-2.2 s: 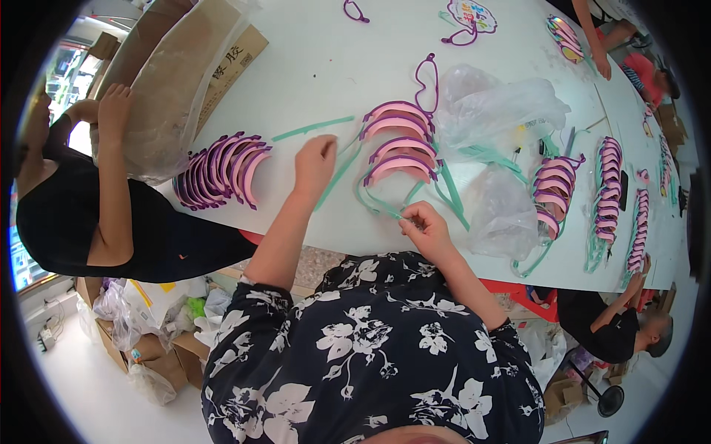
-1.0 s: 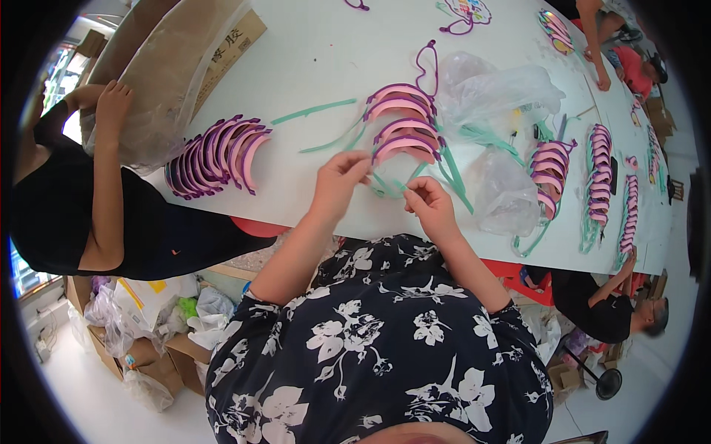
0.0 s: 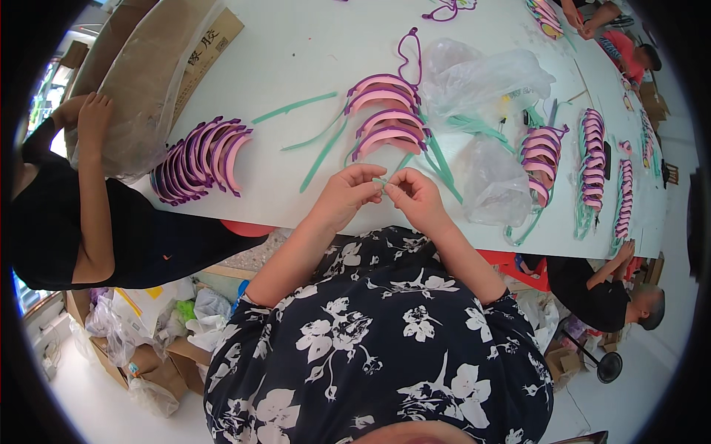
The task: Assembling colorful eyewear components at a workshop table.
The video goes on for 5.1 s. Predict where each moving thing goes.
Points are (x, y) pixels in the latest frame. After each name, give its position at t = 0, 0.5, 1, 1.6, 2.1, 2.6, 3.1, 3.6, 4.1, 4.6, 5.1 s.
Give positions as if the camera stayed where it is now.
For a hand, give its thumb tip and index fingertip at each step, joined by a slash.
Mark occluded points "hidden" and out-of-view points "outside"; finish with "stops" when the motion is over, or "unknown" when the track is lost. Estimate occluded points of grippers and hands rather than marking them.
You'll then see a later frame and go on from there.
small clear plastic buckle: (380, 181) (382, 181) (382, 177) (390, 167) (389, 164) (393, 175) (385, 174) (377, 172) (385, 172) (390, 176) (399, 178)
left hand: (378, 185)/(384, 172) (380, 181)/(380, 182) (374, 170)/(378, 172) (398, 189)/(393, 178) (386, 174)/(382, 176) (386, 175)/(383, 174) (385, 188)/(382, 169) (367, 182)/(364, 175) (378, 177)/(382, 170) (384, 175)/(395, 166) (389, 176)/(400, 168)
right hand: (387, 190)/(391, 188) (383, 192)/(387, 177) (385, 187)/(388, 170) (398, 175)/(393, 159) (398, 175)/(395, 161) (391, 184)/(395, 173) (381, 199)/(389, 180) (441, 198)/(446, 184) (415, 194)/(410, 176) (408, 183)/(402, 175) (413, 178)/(407, 175)

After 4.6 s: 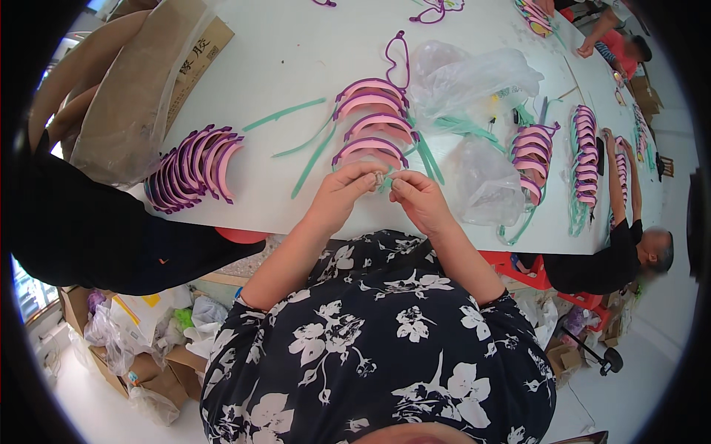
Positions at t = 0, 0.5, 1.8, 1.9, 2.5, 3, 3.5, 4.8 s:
small clear plastic buckle: (379, 179) (388, 181) (391, 188) (391, 188) (387, 183) (387, 185) (380, 180) (388, 177)
left hand: (372, 179)/(384, 170) (378, 179)/(389, 170) (383, 195)/(387, 183) (383, 194)/(387, 183) (378, 186)/(384, 176) (382, 187)/(386, 178) (377, 190)/(373, 186) (383, 186)/(386, 173)
right hand: (398, 185)/(392, 177) (402, 181)/(396, 178) (396, 194)/(398, 200) (397, 193)/(398, 201) (410, 177)/(397, 178) (404, 178)/(394, 182) (454, 120)/(452, 119) (413, 176)/(405, 166)

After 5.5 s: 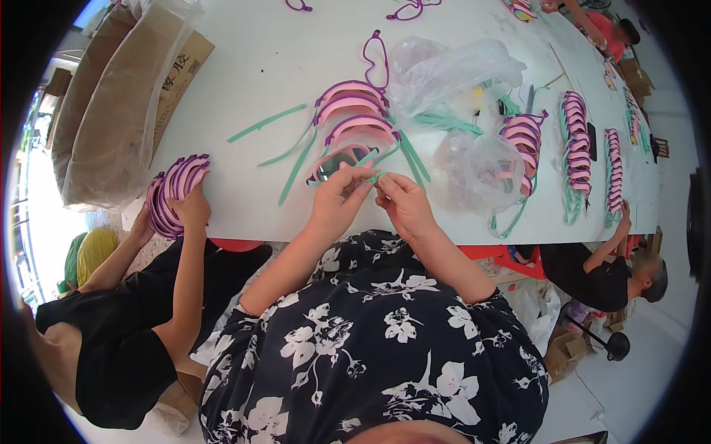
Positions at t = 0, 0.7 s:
right hand: (384, 178)/(374, 175) (385, 176)/(383, 194)

